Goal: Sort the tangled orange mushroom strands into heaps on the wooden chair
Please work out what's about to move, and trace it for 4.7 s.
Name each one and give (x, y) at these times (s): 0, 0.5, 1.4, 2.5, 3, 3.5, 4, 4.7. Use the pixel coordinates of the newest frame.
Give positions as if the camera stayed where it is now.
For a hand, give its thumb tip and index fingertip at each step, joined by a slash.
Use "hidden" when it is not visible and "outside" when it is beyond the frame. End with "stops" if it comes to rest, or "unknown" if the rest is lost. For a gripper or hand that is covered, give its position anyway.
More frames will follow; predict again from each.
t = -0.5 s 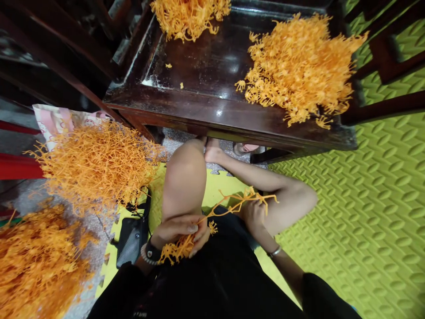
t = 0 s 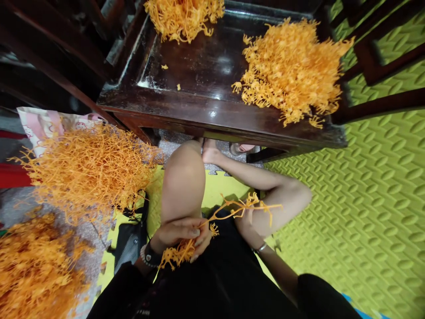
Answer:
tangled bunch of orange strands: (189, 243) (192, 242) (218, 231) (214, 256) (239, 239) (258, 193) (232, 147) (223, 152)
left hand: (198, 229)/(195, 241) (197, 224)/(197, 237) (211, 208)/(218, 205) (215, 243)/(215, 229) (235, 217)/(234, 219) (237, 171)/(225, 187) (237, 158)/(236, 162) unknown

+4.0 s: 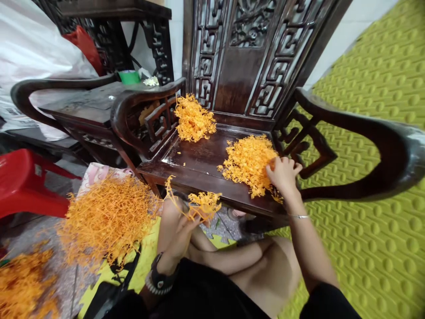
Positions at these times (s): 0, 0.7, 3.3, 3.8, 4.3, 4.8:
tangled bunch of orange strands: (199, 206) (192, 208) (187, 233) (194, 238) (196, 243) (173, 240)
small clump of orange strand tips: hidden hidden hidden (216, 199) (230, 193) (246, 187)
right hand: (269, 163)/(271, 163) (199, 196)/(192, 192) (202, 218)/(193, 199) (207, 197)/(210, 212) unknown

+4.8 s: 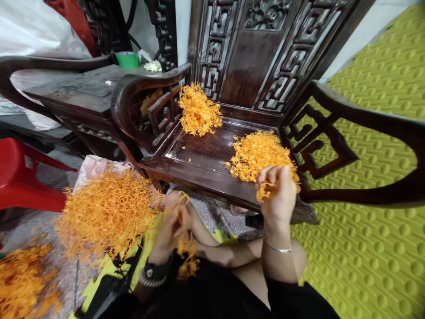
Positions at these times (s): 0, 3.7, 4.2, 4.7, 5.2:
tangled bunch of orange strands: (185, 244) hidden hidden (174, 202) (207, 223)
small clump of orange strand tips: (267, 190) (224, 183) (233, 191) (239, 205) (229, 228)
right hand: (290, 163)/(273, 182) (222, 174)/(217, 186) (229, 180)/(226, 196) (231, 196)/(233, 213) (223, 217)/(224, 239)

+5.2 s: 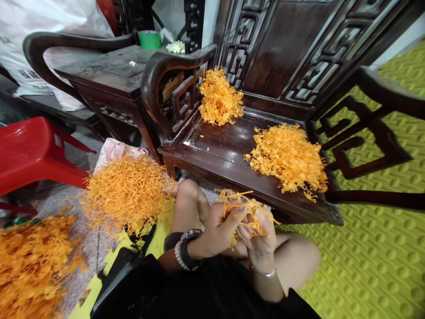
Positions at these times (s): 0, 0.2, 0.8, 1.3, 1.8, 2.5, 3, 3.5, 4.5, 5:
tangled bunch of orange strands: (236, 213) (218, 236) (102, 178) (134, 197) (160, 216) (190, 202) (187, 186) (195, 188) (218, 222) (212, 257)
small clump of orange strand tips: (260, 220) (300, 216) (334, 176) (309, 152) hidden hidden hidden hidden hidden hidden
left hand: (245, 207)/(242, 223) (208, 184)/(209, 208) (89, 162)/(100, 152) (94, 167)/(111, 195) (141, 163)/(148, 204) (169, 173)/(175, 193) (148, 171)/(156, 167) unknown
right hand: (256, 208)/(253, 230) (296, 212)/(285, 236) (323, 163)/(314, 176) (294, 150)/(313, 145) unknown

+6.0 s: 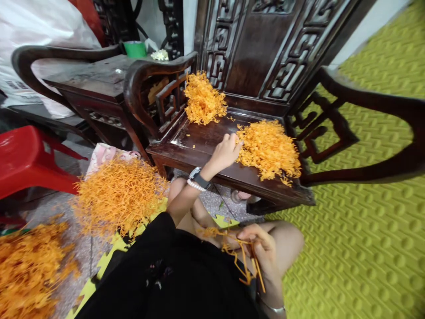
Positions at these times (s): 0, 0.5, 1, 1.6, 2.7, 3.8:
tangled bunch of orange strands: (240, 255) (264, 241) (247, 232) (228, 221) (183, 221) (245, 235)
left hand: (242, 143)/(238, 144) (250, 127)/(250, 126) (232, 129)/(229, 127) (134, 171)/(133, 169) (158, 173)/(170, 186) (246, 167)/(241, 150)
right hand: (257, 244)/(238, 240) (286, 236)/(272, 240) unknown

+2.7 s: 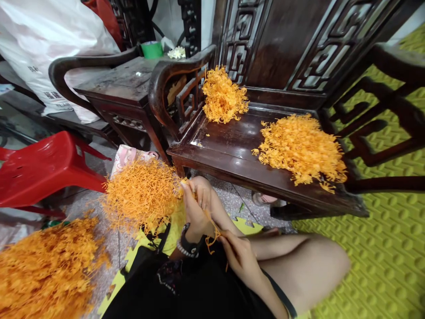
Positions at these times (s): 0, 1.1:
tangled bunch of orange strands: (211, 230) (281, 250)
left hand: (183, 179)/(196, 192) (276, 170)/(270, 151)
right hand: (220, 238)/(215, 242) (290, 258)/(280, 252)

